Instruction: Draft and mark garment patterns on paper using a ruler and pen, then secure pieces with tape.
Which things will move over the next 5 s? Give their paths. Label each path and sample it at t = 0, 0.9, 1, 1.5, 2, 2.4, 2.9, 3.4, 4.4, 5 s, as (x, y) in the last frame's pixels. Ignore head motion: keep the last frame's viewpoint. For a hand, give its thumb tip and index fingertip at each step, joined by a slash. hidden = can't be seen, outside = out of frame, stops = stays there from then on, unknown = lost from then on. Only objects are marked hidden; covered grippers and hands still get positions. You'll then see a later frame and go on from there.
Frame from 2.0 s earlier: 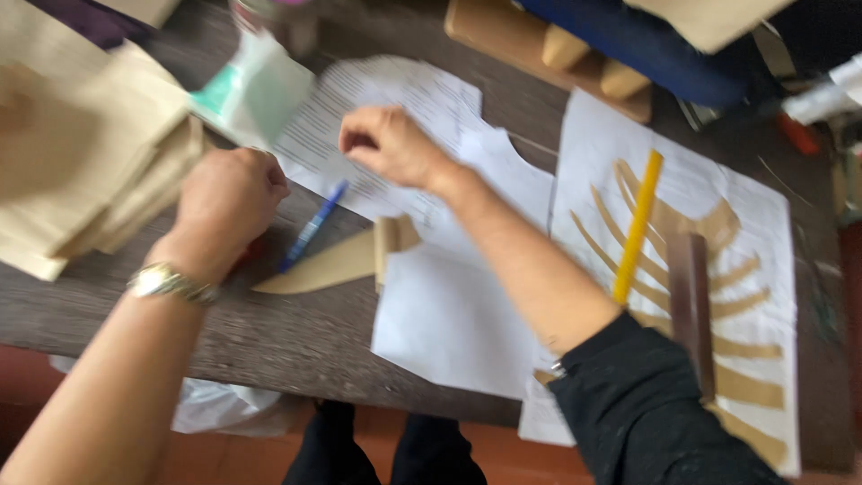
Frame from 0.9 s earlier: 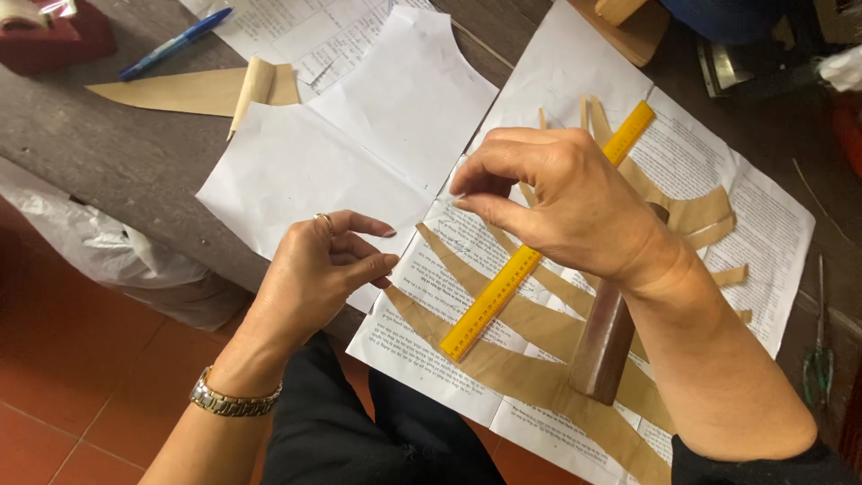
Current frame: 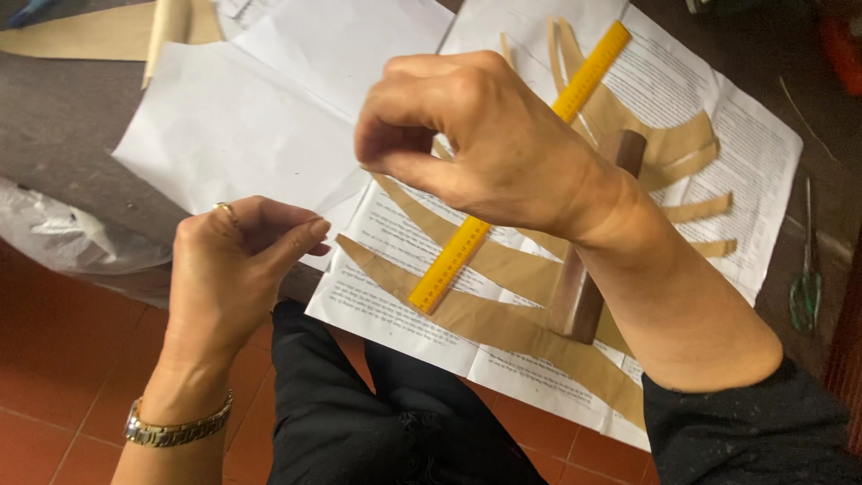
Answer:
clear tape strip: (345, 197) (394, 201) (386, 197) (333, 188) (317, 172) (326, 180) (327, 192) (325, 192) (337, 216) (344, 221)
left hand: (330, 226)/(320, 227) (365, 235)/(354, 234) (358, 236)/(348, 233) (310, 228)/(299, 234) (297, 210)/(285, 203) (293, 213)/(286, 194) (298, 225)/(294, 202) (300, 228)/(291, 205) (316, 254)/(308, 227) (322, 260)/(315, 235)
right hand: (369, 153)/(372, 163) (431, 151)/(439, 158) (422, 149)/(429, 153) (356, 144)/(358, 146) (347, 141)/(332, 122) (350, 151)/(326, 126) (356, 163)/(331, 137) (352, 160)/(329, 136) (355, 180)/(332, 158) (364, 187)/(344, 168)

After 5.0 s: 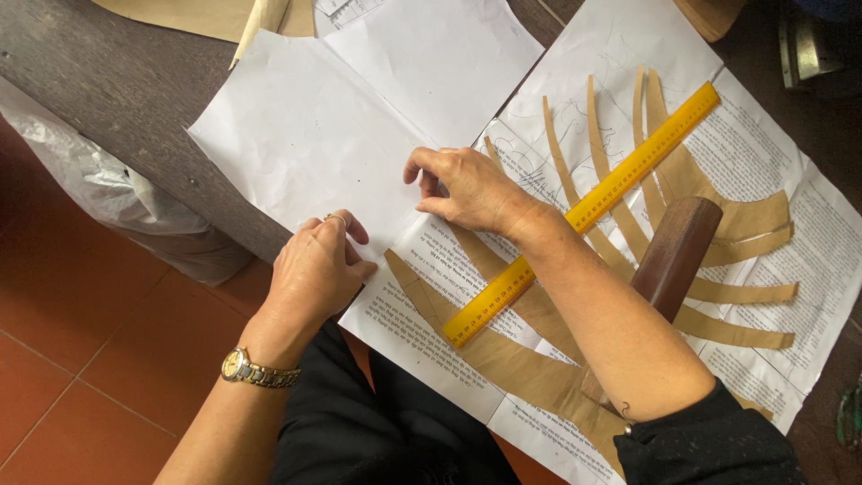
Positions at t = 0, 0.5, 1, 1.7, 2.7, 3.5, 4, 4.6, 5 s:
clear tape strip: (396, 237) (396, 240) (397, 242) (397, 242) (407, 230) (413, 229) (413, 229) (413, 229) hidden
left hand: (366, 272)/(364, 245) (364, 274)/(364, 250) (365, 274)/(364, 251) (365, 273)/(363, 255) (370, 275)/(390, 237) (374, 280)/(415, 235) (389, 215)/(414, 183) (408, 185)/(433, 135) outside
right hand: (423, 206)/(408, 184) (422, 207)/(409, 187) (421, 211)/(411, 192) (419, 210)/(410, 194) (419, 210)/(429, 186) (479, 141)/(476, 129) (455, 163)/(459, 110) (446, 114)/(457, 63) outside

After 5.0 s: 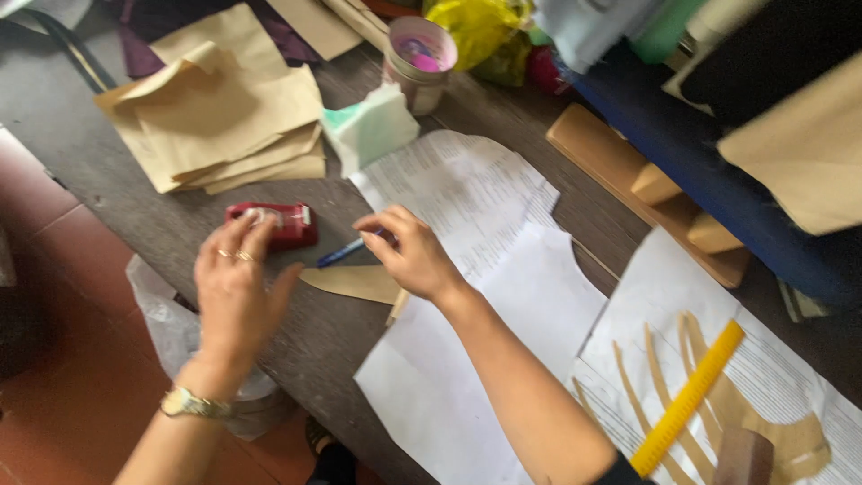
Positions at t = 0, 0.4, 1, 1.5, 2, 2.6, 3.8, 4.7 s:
clear tape strip: hidden hidden (338, 219) (345, 210) (355, 209) (546, 314) (536, 383) (531, 375)
left hand: (303, 278)/(281, 220) (273, 249)/(264, 204) (292, 230)/(285, 196) (323, 205)/(316, 203) (328, 192)/(324, 198) (503, 303)/(510, 297) (510, 364)/(508, 358) (502, 354)/(509, 345)
right hand: (363, 238)/(358, 229) (289, 221)/(294, 217) (364, 219)/(367, 217) (362, 220)/(360, 212) (374, 214)/(376, 206) (576, 324)/(576, 313) (563, 407)/(575, 382) (556, 396)/(571, 382)

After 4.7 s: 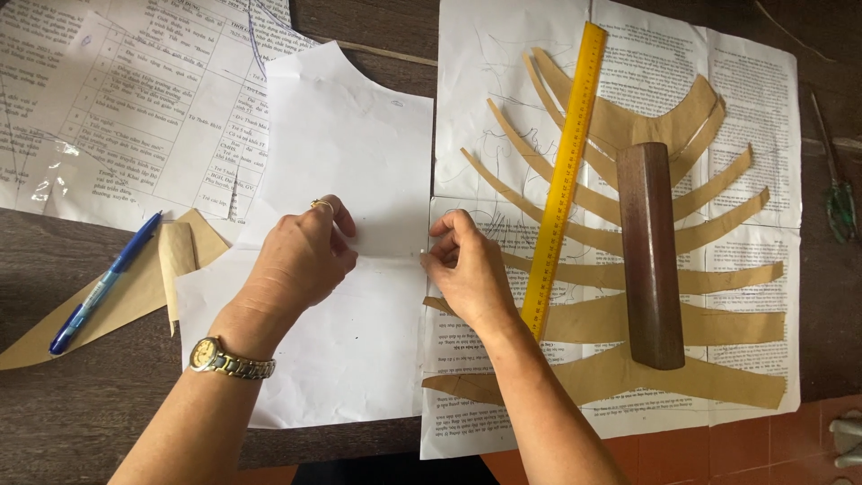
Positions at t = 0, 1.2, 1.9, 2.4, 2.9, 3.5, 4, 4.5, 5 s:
left hand: (345, 256)/(348, 240) (349, 255)/(351, 239) (371, 263)/(381, 247) (338, 292)/(365, 261) (412, 314)/(420, 262) (414, 320)/(421, 265) (156, 340)/(81, 301) outside outside
right hand: (425, 260)/(433, 235) (426, 258)/(424, 240) (425, 259)/(432, 243) (426, 257)/(449, 248) (470, 247)/(465, 231) (434, 272)/(434, 226) (124, 264)/(108, 257) outside (22, 217)/(48, 205)

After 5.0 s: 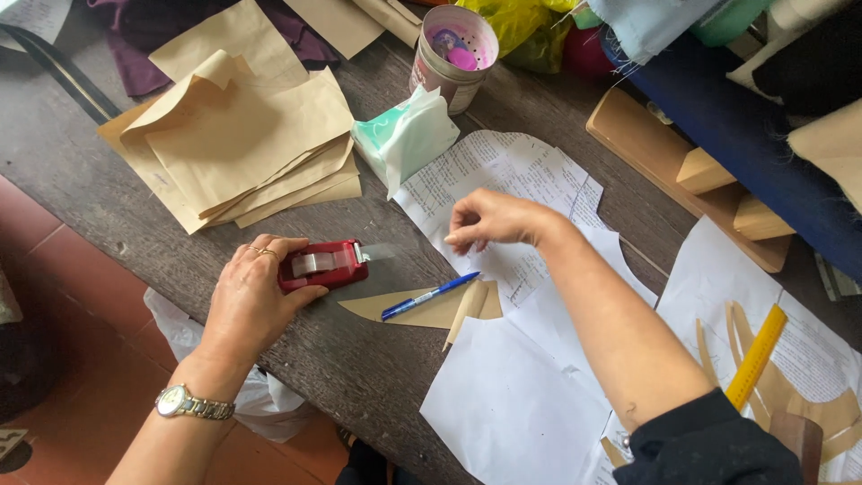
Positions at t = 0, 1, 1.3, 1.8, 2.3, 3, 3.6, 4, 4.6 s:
clear tape strip: (401, 249) (421, 213) (519, 275) (647, 379) (635, 389) (615, 391) (613, 391) (620, 393) (612, 397)
left hand: (316, 297)/(303, 246) (384, 211)/(381, 219) (460, 281)/(463, 291) (598, 408)/(596, 400) (604, 427)/(596, 415) (594, 431)/(576, 401) (592, 429)/(585, 411) (601, 423)/(598, 412) (585, 435)/(577, 419)
right hand: (447, 240)/(455, 239) (451, 225)/(445, 218) (563, 259)/(553, 245) (686, 359)/(680, 347) (664, 367)/(660, 353) (639, 368)/(627, 341) (635, 367)/(630, 347) (639, 368)/(635, 350) (634, 371)/(633, 355)

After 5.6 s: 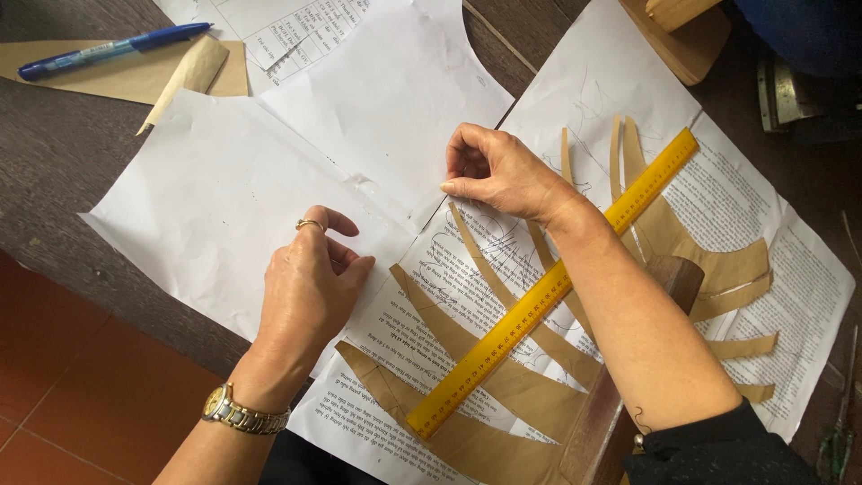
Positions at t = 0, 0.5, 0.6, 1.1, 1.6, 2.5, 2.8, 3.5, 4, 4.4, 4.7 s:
clear tape strip: (408, 224) (413, 228) (412, 229) (415, 231) (413, 219) (416, 220) (416, 223) (418, 227) (421, 226) (424, 223) (432, 211)
left hand: (365, 270)/(352, 237) (371, 274)/(358, 245) (371, 276)/(359, 245) (378, 281)/(367, 254) (369, 266)/(362, 243) (376, 270)/(366, 248) (377, 271)/(386, 237) (373, 270)/(398, 222) (373, 268)/(403, 209) (378, 266)/(402, 201) (377, 257)/(401, 224)
right hand: (445, 187)/(448, 168) (449, 195)/(451, 178) (450, 195)/(452, 178) (450, 193)/(453, 176) (448, 188)/(454, 171) (448, 185)/(460, 172) (449, 185)/(460, 176) (446, 190)/(462, 176) (458, 195)/(465, 179) (464, 193)/(472, 174) (476, 173)/(492, 157)

